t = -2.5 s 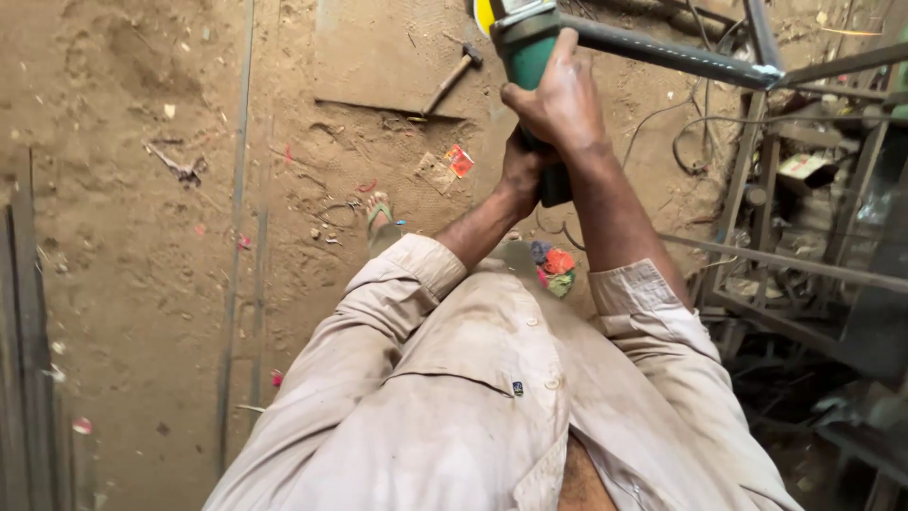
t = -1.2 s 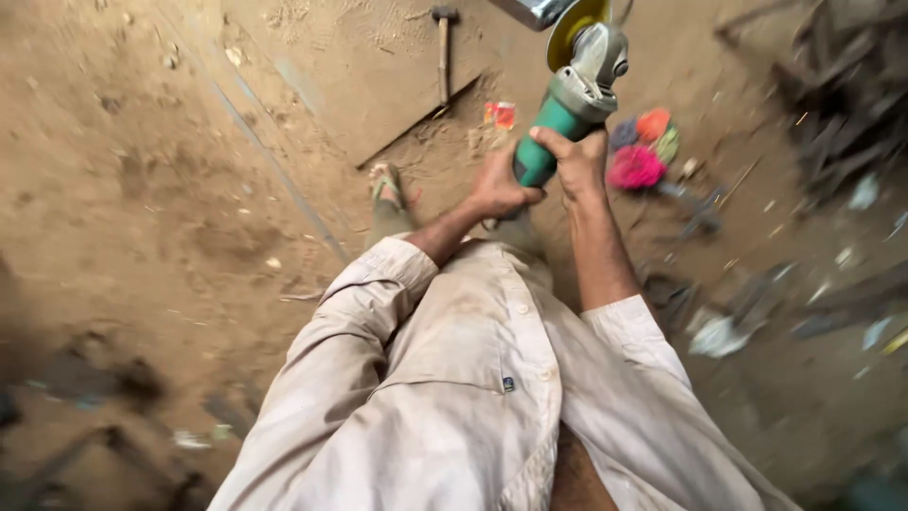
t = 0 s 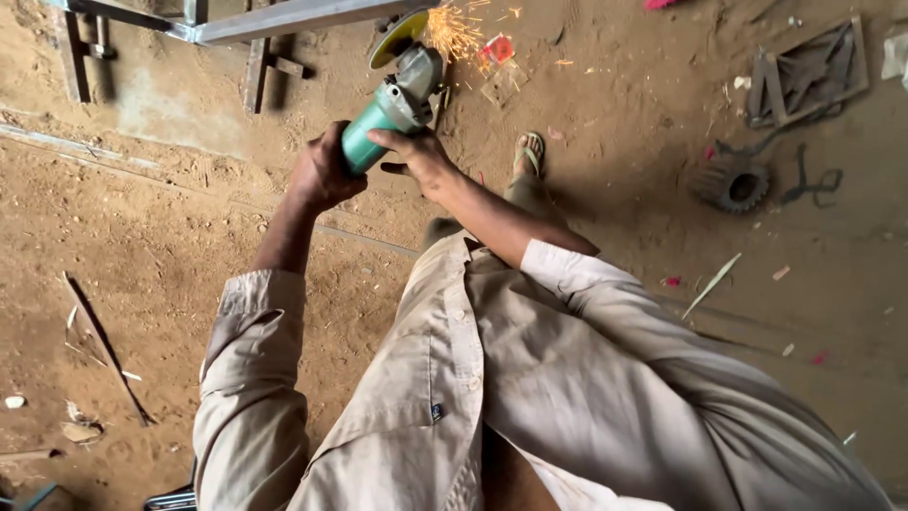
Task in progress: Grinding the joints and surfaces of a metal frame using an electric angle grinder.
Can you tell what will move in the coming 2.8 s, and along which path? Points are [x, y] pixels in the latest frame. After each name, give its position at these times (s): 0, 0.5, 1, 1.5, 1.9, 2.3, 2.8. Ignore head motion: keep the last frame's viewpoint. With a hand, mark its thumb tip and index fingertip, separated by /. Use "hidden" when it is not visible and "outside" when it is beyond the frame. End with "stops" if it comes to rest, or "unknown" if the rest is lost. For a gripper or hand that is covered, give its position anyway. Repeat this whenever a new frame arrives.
green angle grinder: [393, 108] [439, 104] [488, 87] outside outside outside hidden
left hand: [357, 176]/[346, 127] [417, 174]/[400, 129] [476, 171]/[448, 128] [655, 11]/outside outside outside outside
right hand: [378, 141]/[383, 124] [419, 120]/[419, 107] [465, 107]/[463, 99] outside outside outside outside

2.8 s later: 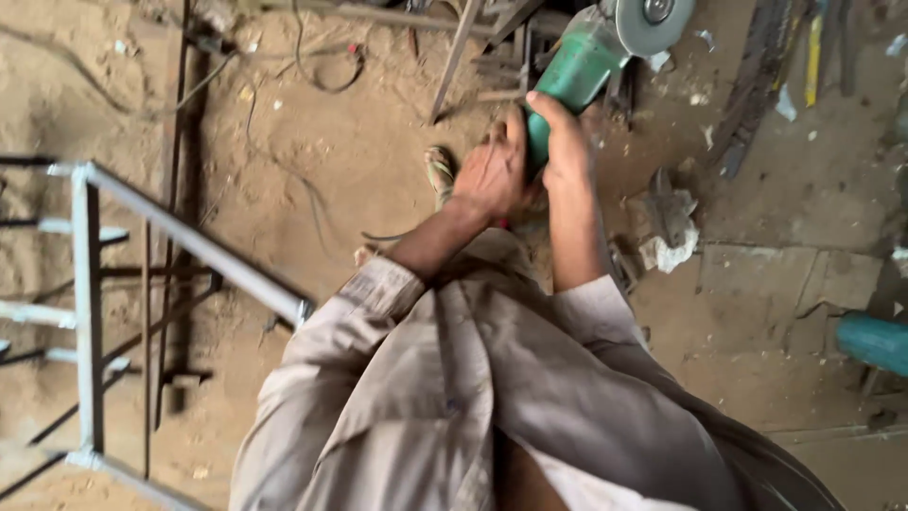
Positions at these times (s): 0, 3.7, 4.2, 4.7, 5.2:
left hand: [534, 174]/[511, 121] [305, 282]/[270, 287] [320, 295]/[281, 295] [341, 310]/[307, 290] [356, 308]/[315, 281]

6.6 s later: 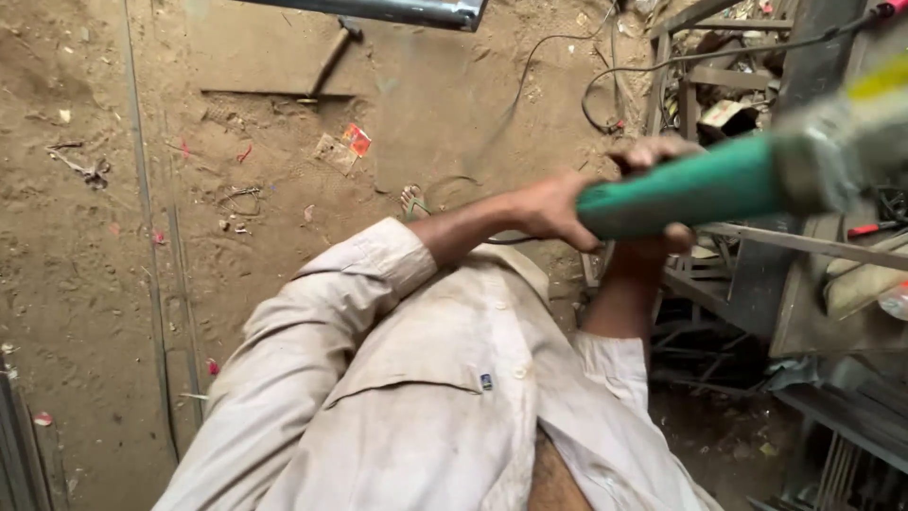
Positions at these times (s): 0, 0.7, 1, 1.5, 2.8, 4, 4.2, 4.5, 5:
green angle grinder: [752, 173] [542, 108] [487, 113] [487, 110] [609, 84] outside outside hidden hidden
left hand: [594, 250]/[610, 190] [504, 202]/[473, 172] [496, 192]/[466, 152] [492, 189]/[464, 159] [557, 192]/[546, 127] [666, 66]/outside [516, 71]/[497, 37] [445, 87]/[428, 21] [473, 39]/outside
right hand: [679, 227]/[684, 148] [513, 122]/[545, 92] [473, 142]/[479, 113] [475, 138]/[476, 122] [599, 92]/[601, 71] outside outside outside [790, 246]/[799, 230]

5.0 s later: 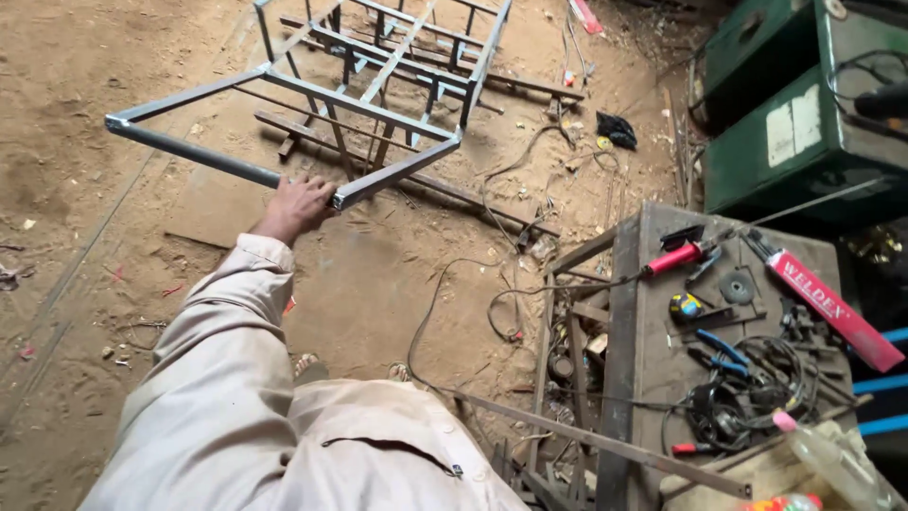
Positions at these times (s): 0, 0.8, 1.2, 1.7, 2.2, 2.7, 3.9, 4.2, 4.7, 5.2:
welded metal frame: [366, 99] [366, 99] [366, 99] [366, 99] [366, 99] [366, 99] [348, 89] [353, 99] [351, 87] [333, 75]
left hand: [337, 216]/[332, 183] [333, 197]/[333, 194] [278, 206]/[288, 172] [156, 161]/[123, 114] [125, 153]/[127, 119] [122, 152]/[106, 113] [111, 131]/[124, 131] [148, 155]/[158, 156] [164, 165]/[176, 173] [179, 198]/[146, 153]
right hand: [604, 451]/[615, 438] [454, 359]/[461, 358] [326, 189]/[333, 177] [331, 206]/[342, 190] [322, 216]/[332, 188] [311, 212]/[339, 193] [372, 227]/[369, 224] [409, 239]/[410, 238] [421, 236]/[421, 238] [381, 227]/[408, 213]

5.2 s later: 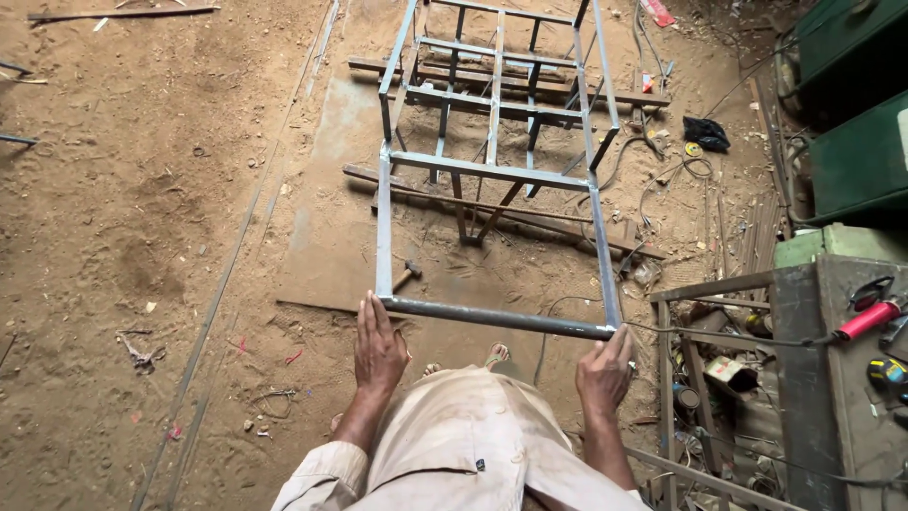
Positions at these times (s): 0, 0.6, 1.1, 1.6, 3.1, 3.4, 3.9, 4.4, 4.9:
green angle grinder: hidden hidden hidden hidden hidden hidden outside [822, 452] [813, 458]
welded metal frame: [491, 162] [490, 163] [492, 163] [502, 163] [626, 232] [631, 238] [620, 256] stops
left hand: [394, 331]/[369, 298] [387, 340]/[375, 303] [388, 318]/[368, 280] [441, 334]/[437, 314] [597, 311]/[590, 320] [597, 315]/[591, 326] outside [768, 467]/[753, 437] [724, 504]/[715, 457]
right hand: [600, 341]/[630, 325] [597, 361]/[630, 333] [627, 346]/[619, 336] [625, 342]/[617, 334] unknown

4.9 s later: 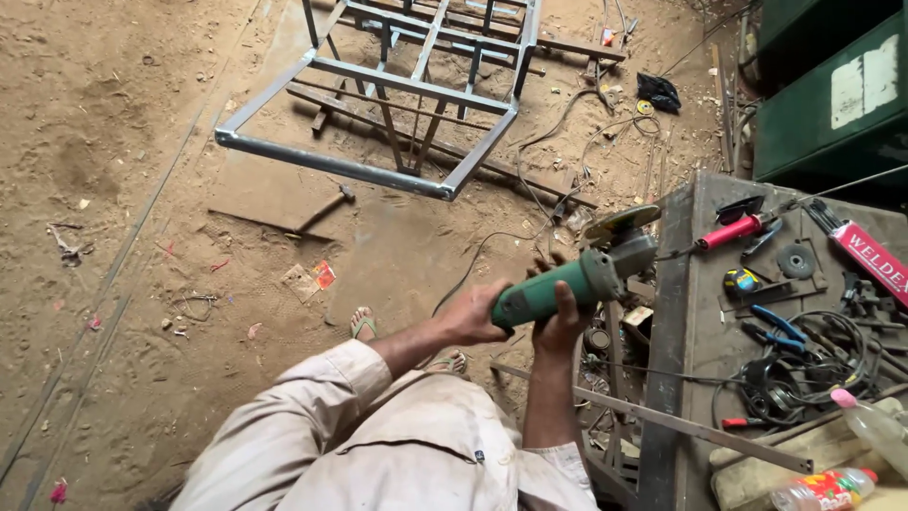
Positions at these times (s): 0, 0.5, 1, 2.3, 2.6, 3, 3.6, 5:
green angle grinder: [579, 281] [562, 289] [555, 304] [423, 251] [421, 252] [420, 247] [397, 273] [419, 250]
left hand: [508, 335]/[511, 297] [505, 341]/[483, 308] [475, 311]/[474, 311] [412, 304]/[381, 279] [397, 303]/[379, 272] [384, 295]/[374, 260] [363, 312]/[356, 284] [392, 304]/[380, 272]
right hand: [559, 282]/[579, 256] [547, 283]/[576, 264] [546, 296]/[557, 289] [426, 258]/[404, 241] [425, 260]/[404, 239] [426, 261]/[411, 237] [406, 280]/[393, 254] [421, 264]/[409, 247]

